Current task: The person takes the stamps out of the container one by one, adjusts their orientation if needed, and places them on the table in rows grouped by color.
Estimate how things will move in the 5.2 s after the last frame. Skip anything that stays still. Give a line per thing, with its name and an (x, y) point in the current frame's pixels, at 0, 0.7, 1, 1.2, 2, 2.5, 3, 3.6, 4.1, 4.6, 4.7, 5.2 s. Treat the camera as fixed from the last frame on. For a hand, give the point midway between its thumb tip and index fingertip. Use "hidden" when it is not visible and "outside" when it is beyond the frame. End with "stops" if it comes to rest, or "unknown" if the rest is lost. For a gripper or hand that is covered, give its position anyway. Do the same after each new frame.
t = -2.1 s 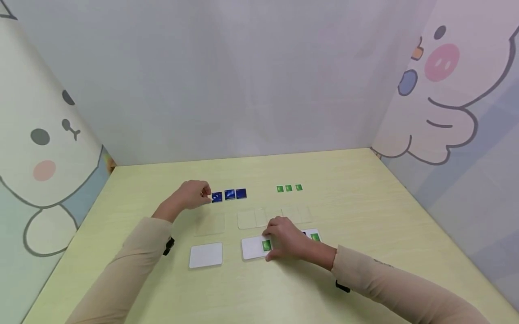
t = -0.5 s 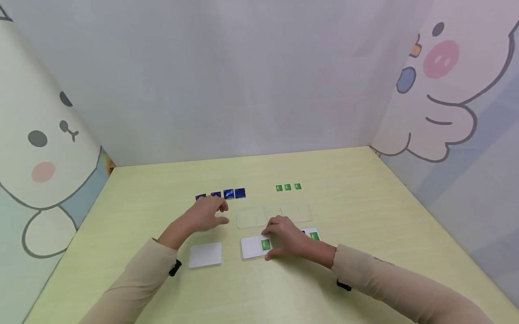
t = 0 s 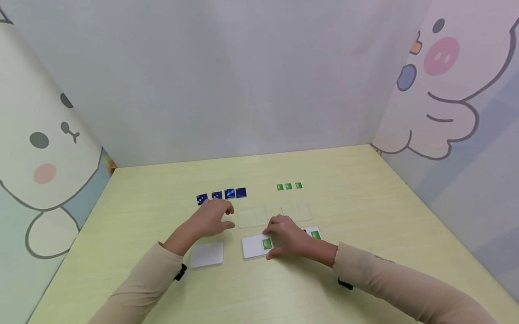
left hand: (232, 222) (238, 226) (243, 227) (246, 229) (254, 230) (257, 234) (261, 241) (263, 243) (263, 244) (266, 242) stops

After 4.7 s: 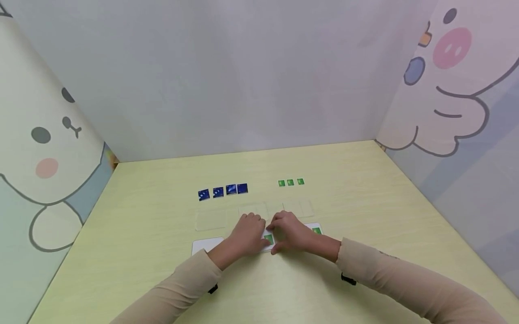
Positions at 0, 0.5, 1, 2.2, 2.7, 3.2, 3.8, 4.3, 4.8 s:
green stamp: (268, 239) (268, 239) (266, 238) (260, 235) (261, 238) (259, 238) (257, 236) (256, 234) (256, 231)
left hand: (267, 239) (267, 241) (266, 241) (261, 237) (260, 238) (258, 238) (258, 235) (256, 233) (256, 230)

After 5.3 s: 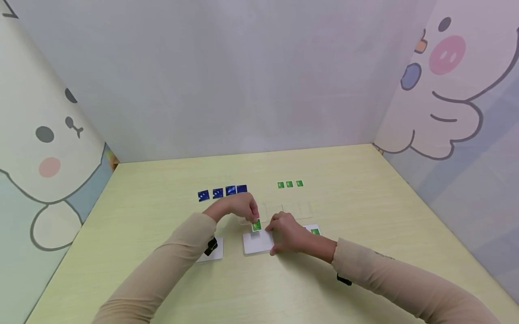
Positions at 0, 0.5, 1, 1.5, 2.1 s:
green stamp: (256, 226) (259, 222) (263, 215) (264, 210) (265, 201)
left hand: (255, 225) (258, 220) (262, 214) (264, 208) (265, 199)

